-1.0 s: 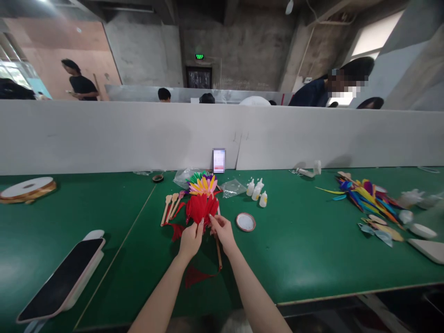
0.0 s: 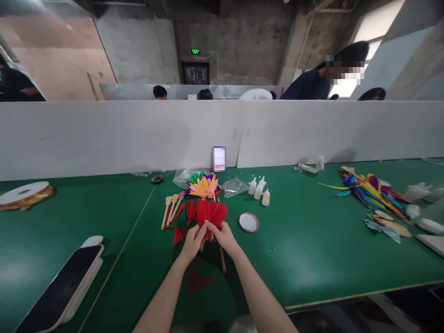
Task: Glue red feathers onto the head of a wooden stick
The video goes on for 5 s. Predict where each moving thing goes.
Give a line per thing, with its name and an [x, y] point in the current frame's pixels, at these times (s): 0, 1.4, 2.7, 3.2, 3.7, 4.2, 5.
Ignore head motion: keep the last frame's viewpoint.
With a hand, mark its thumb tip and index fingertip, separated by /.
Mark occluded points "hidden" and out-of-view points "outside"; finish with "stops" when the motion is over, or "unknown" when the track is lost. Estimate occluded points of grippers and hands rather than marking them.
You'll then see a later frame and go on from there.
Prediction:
bunch of red feathers: [210, 216] [210, 218] [211, 216] [219, 210] [217, 210] [218, 213] [214, 213]
left hand: [206, 225]/[206, 237] [211, 232]/[209, 226] [208, 226]/[209, 229] [213, 231]/[210, 224] [207, 227]/[207, 214] [208, 227]/[209, 216] [210, 225]/[209, 227]
right hand: [207, 221]/[210, 234] [205, 234]/[205, 226] [213, 217]/[206, 227] unknown

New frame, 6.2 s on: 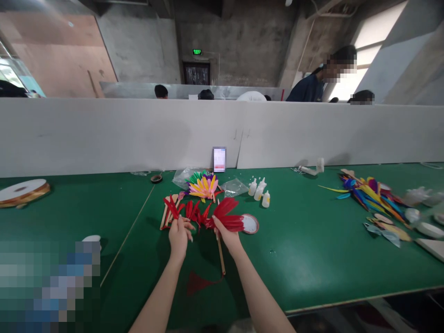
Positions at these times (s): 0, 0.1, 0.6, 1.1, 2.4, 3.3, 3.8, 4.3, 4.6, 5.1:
bunch of red feathers: [225, 217] [230, 217] [223, 217] [219, 221] stops
left hand: [186, 217]/[191, 223] [187, 217]/[190, 222] [201, 222]/[198, 218] [208, 225]/[209, 228] [203, 227]/[208, 226] [205, 224]/[207, 232] [209, 225]/[206, 233] [206, 224]/[205, 233] [201, 221]/[204, 226] [196, 218]/[195, 216]
right hand: [215, 217]/[219, 234] [220, 213]/[222, 229] [219, 214]/[216, 229] [217, 219]/[214, 231] [215, 218]/[213, 233] [215, 218]/[212, 229] [216, 217]/[213, 228] [214, 217]/[212, 230] [214, 217]/[210, 229] [218, 215]/[215, 234]

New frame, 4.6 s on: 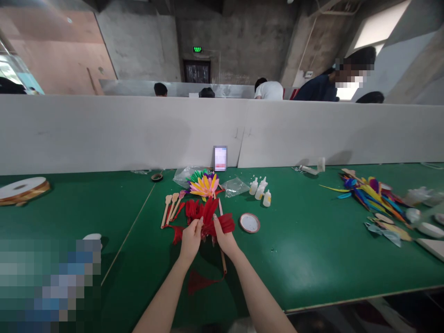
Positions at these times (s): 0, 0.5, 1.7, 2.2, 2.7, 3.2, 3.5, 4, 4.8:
left hand: [202, 220]/[205, 225] [197, 217]/[196, 215] [206, 219]/[211, 227] [211, 222]/[211, 232] [211, 222]/[211, 233] [206, 221]/[211, 225] [211, 228]/[212, 228] [210, 228]/[209, 229] [209, 227]/[207, 226]
right hand: [216, 216]/[212, 228] [219, 214]/[217, 233] [224, 212]/[220, 229] [226, 211]/[222, 231] [224, 211]/[222, 230] [216, 215]/[217, 236] [213, 218]/[215, 239] [212, 220]/[213, 236] [209, 221]/[205, 227]

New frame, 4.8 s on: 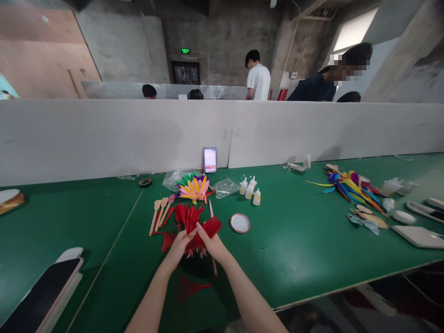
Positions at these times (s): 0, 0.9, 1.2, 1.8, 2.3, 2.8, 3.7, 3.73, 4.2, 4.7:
bunch of red feathers: [200, 230] [202, 229] [201, 232] [199, 242] [196, 248] [194, 254] [203, 238] [204, 240] [184, 286] [180, 286]
left hand: [197, 232]/[195, 231] [198, 230]/[197, 241] [196, 232]/[194, 239] [194, 232]/[190, 237] [193, 228]/[188, 241] [192, 228]/[188, 243] [188, 233]/[192, 234] [189, 235]/[194, 233] [182, 268]/[191, 250] [180, 262]/[189, 258]
right hand: [196, 226]/[192, 232] [197, 227]/[197, 237] [196, 230]/[191, 233] [191, 240]/[191, 254] [191, 242]/[191, 254] [187, 248]/[191, 256] [214, 220]/[204, 248] [217, 213]/[205, 253] [188, 280]/[180, 288] [181, 291]/[186, 306]

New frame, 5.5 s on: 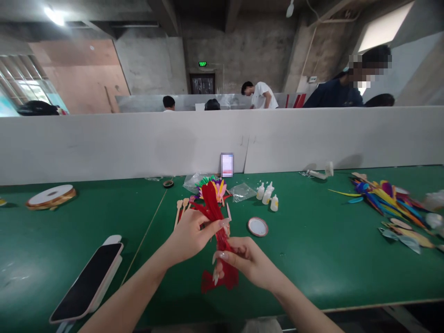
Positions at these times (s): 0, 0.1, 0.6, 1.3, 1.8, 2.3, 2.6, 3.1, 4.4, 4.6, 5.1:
bunch of red feathers: [221, 233] [220, 231] [221, 232] [227, 243] [231, 243] [221, 221] [225, 226] [226, 233] [236, 280] [235, 278] [250, 322]
left hand: [224, 222]/[215, 243] [227, 221]/[214, 240] [232, 212]/[228, 227] [239, 219]/[235, 239] [237, 257]/[244, 223] [226, 240]/[216, 235] [225, 231]/[216, 224] [223, 234]/[215, 234] [249, 322]/[213, 289] [237, 291]/[218, 285] outside
right hand: [220, 253]/[218, 267] [220, 253]/[218, 269] [219, 252]/[216, 269] [226, 280]/[213, 277] [234, 250]/[222, 271] [230, 228]/[229, 239] [222, 226]/[225, 234] [224, 242]/[226, 245] [250, 289]/[245, 309] [247, 290]/[248, 308] outside

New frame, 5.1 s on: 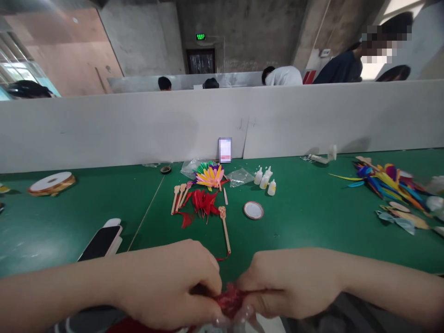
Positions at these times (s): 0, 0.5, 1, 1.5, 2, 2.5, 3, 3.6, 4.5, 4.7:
bunch of red feathers: [230, 301] [269, 283] [233, 211] [211, 205] [209, 217] [208, 223] [209, 224] [208, 224] [205, 220] [205, 219]
left hand: [223, 316]/[196, 332] [177, 292]/[158, 309] [203, 194]/[201, 197] [205, 191]/[206, 191] [214, 206]/[215, 209] [215, 209]/[217, 216] [210, 209]/[209, 211] [215, 217]/[216, 218] [213, 211]/[214, 211] [216, 217]/[217, 214]

